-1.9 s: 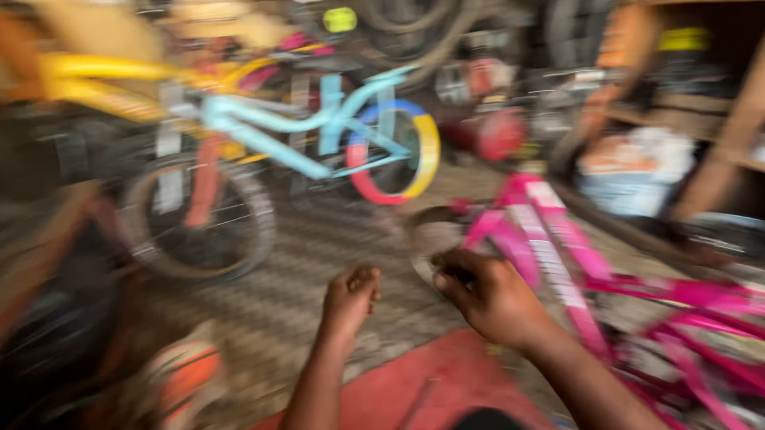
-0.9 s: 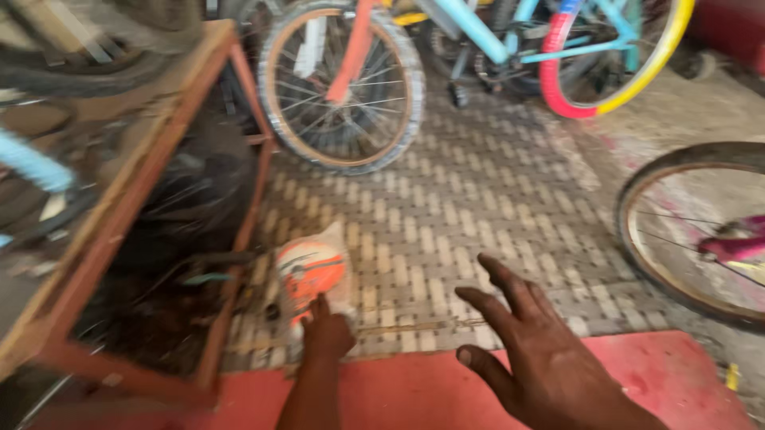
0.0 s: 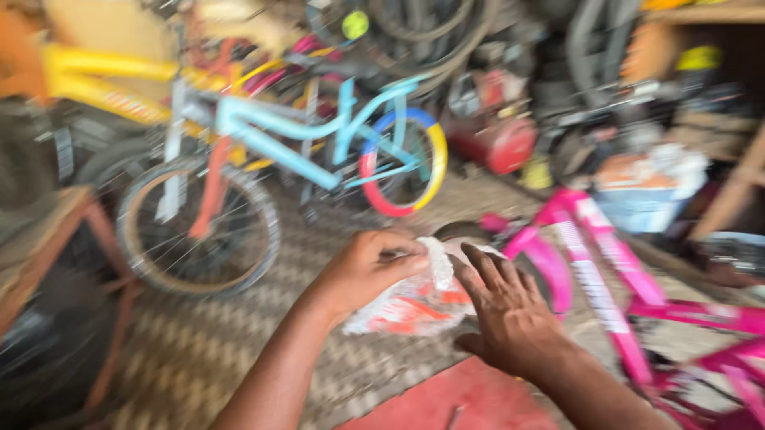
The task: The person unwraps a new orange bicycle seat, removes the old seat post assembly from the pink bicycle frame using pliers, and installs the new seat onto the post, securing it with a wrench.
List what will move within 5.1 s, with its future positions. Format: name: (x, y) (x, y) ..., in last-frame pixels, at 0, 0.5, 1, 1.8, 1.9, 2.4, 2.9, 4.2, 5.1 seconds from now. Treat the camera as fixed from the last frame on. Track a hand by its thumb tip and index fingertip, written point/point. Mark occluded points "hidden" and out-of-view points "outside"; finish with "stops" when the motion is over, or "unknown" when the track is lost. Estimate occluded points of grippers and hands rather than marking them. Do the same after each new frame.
orange bicycle seat in bubble wrap: (412, 301) outside outside outside outside outside outside (737, 308) (749, 308)
left hand: (422, 266)/(423, 261) outside outside (732, 261)/(735, 251) (729, 253)/(740, 257) (709, 240)/(713, 261) (695, 236)/(662, 266) (624, 243)/(631, 271) (635, 243)/(618, 258)
right hand: (462, 340)/(457, 258) outside outside outside outside outside outside outside (762, 366)/outside

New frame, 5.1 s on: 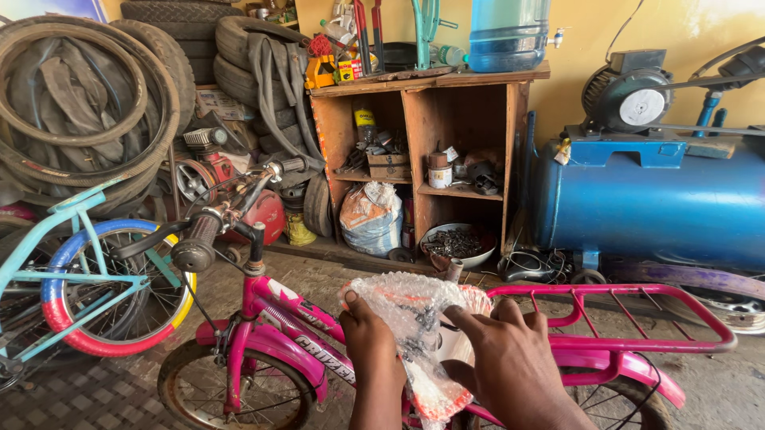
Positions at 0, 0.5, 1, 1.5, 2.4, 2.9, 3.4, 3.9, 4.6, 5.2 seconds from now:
orange bicycle seat in bubble wrap: (421, 332) (438, 325) (479, 284) (461, 303) (510, 371) (507, 359) (500, 356) (493, 340) (473, 305) (429, 311)
left hand: (348, 293)/(354, 302) (365, 294)/(380, 296) (478, 304)/(455, 280) (432, 306)/(426, 288) (483, 326)/(472, 302) (472, 319)/(461, 296) (463, 338)/(450, 321) (463, 311)/(451, 300) (447, 298)/(437, 285) (424, 290)/(431, 282)
right hand: (449, 371)/(451, 308) (453, 368)/(459, 300) (477, 311)/(501, 270) (478, 309)/(485, 286) (506, 290)/(511, 286) (503, 300)/(506, 278) (468, 322)/(493, 277) (487, 303)/(508, 274) (460, 321)/(477, 286) (453, 365)/(447, 291)

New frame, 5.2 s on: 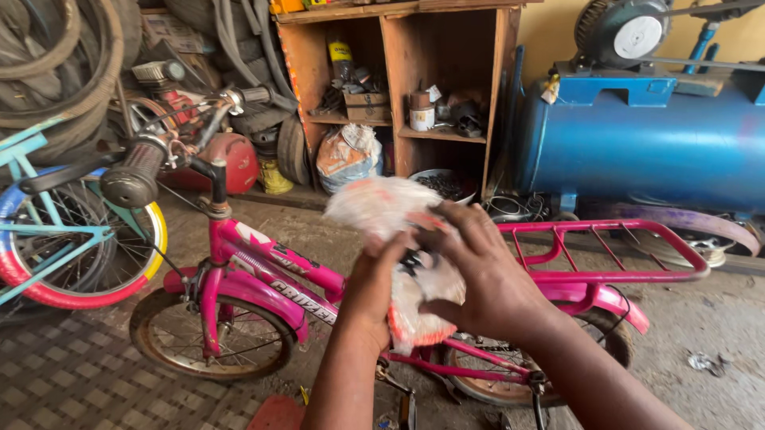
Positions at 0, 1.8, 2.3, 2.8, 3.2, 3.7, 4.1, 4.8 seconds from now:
orange bicycle seat in bubble wrap: (404, 257) (360, 244) (335, 253) (337, 262) (347, 272) (353, 274) (360, 276) (365, 281)
long pliers with red and black handles: hidden hidden (450, 312) (405, 257) (384, 334) (389, 336) (463, 219) (543, 216)
left hand: (399, 235)/(408, 227) (319, 213)/(339, 217) (280, 219)/(291, 223) (293, 216)/(308, 217) (323, 217)/(339, 249) (317, 211)/(334, 223) (298, 211)/(330, 253) (263, 232)/(314, 226)
right hand: (428, 309)/(422, 234) (429, 397)/(429, 370) (455, 340)/(454, 329) (435, 292)/(437, 256) (445, 336)/(442, 307) (439, 353)/(440, 328) (470, 274)/(478, 254) (547, 238)/(571, 221)

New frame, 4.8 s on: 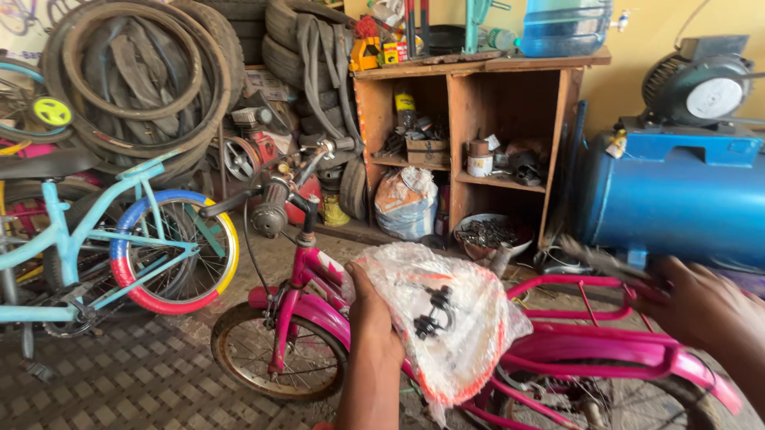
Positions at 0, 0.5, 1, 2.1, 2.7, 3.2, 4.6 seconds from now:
orange bicycle seat in bubble wrap: (440, 320) (468, 331) (471, 331) (474, 325) (506, 285) (528, 351) (539, 341)
long pliers with red and black handles: (633, 275) (697, 305) stops
left hand: (350, 263)/(391, 261) (386, 256)/(424, 263) (391, 260)/(428, 270) (421, 255)/(447, 277) (473, 296)/(469, 282) (489, 315)/(491, 293) (497, 318)/(491, 300)
right hand: (631, 296)/(659, 280) (576, 322)/(592, 284) (498, 363)/(502, 307) (483, 354)/(503, 298) (505, 315)/(519, 277) (530, 316)/(527, 263) (545, 294)/(568, 263)

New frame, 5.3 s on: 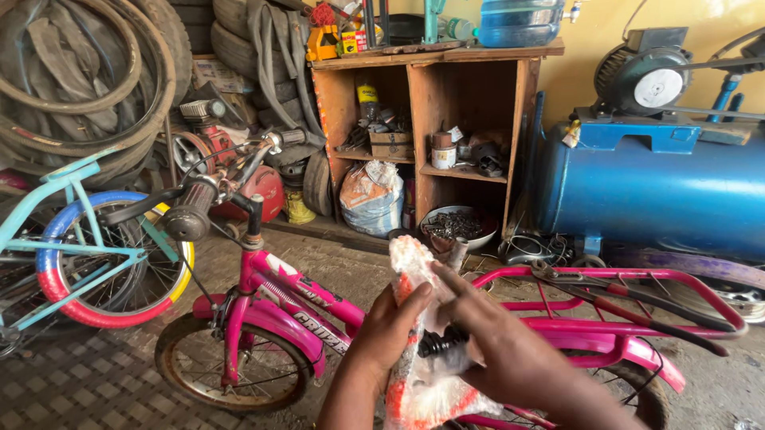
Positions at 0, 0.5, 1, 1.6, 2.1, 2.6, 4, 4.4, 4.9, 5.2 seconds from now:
orange bicycle seat in bubble wrap: (428, 340) (398, 317) (376, 301) (371, 302) (392, 305) (394, 308) (434, 321) (431, 328) (440, 326) (454, 300)
long pliers with red and black handles: (624, 303) (623, 293) (565, 258) (609, 323) (499, 317) (467, 371) (645, 317) (657, 328) stops
left hand: (426, 287)/(429, 275) (365, 268)/(359, 258) (328, 253)/(342, 263) (330, 256)/(337, 254) (336, 259)/(335, 264) (334, 257)/(348, 268) (339, 256)/(375, 248) (362, 254)/(394, 252) (375, 256)/(401, 249) (431, 280)/(417, 257)
right hand: (459, 360)/(449, 306) (612, 331)/(620, 274) (549, 331)/(542, 299) (486, 379)/(487, 353) (489, 359)/(486, 345) (499, 379)/(495, 367) (599, 316)/(633, 272) (450, 373)/(451, 303) (439, 367)/(449, 292) (456, 343)/(463, 284)

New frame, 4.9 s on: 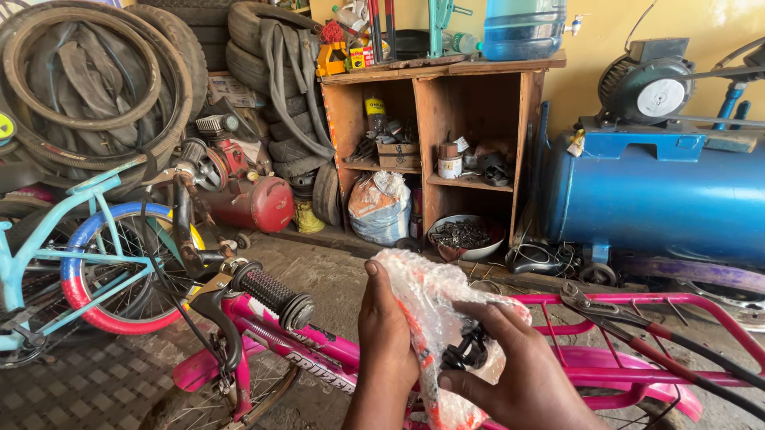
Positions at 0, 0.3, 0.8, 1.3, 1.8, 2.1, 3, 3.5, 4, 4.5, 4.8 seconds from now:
orange bicycle seat in bubble wrap: (445, 334) (458, 309) (459, 291) (459, 285) (451, 281) (461, 280) (479, 255) (484, 272) (462, 281) (463, 282) (450, 281)
left hand: (381, 266)/(405, 258) (435, 289)/(421, 266) (418, 281)/(407, 262) (419, 286)/(398, 265) (413, 283)/(395, 266) (419, 287)/(401, 260) (449, 237)/(406, 197) (461, 234)/(427, 219) (408, 235)/(396, 227) (412, 255)/(404, 261) (390, 222)/(389, 228)
right hand: (444, 375)/(453, 301) (461, 351)/(467, 292) (472, 298)/(523, 250) (505, 282)/(531, 230) (490, 282)/(495, 285) (496, 271)/(549, 252) (519, 287)/(536, 262) (519, 310)/(529, 267) (503, 346)/(523, 264) (490, 298)/(520, 247) (490, 320)/(521, 276)

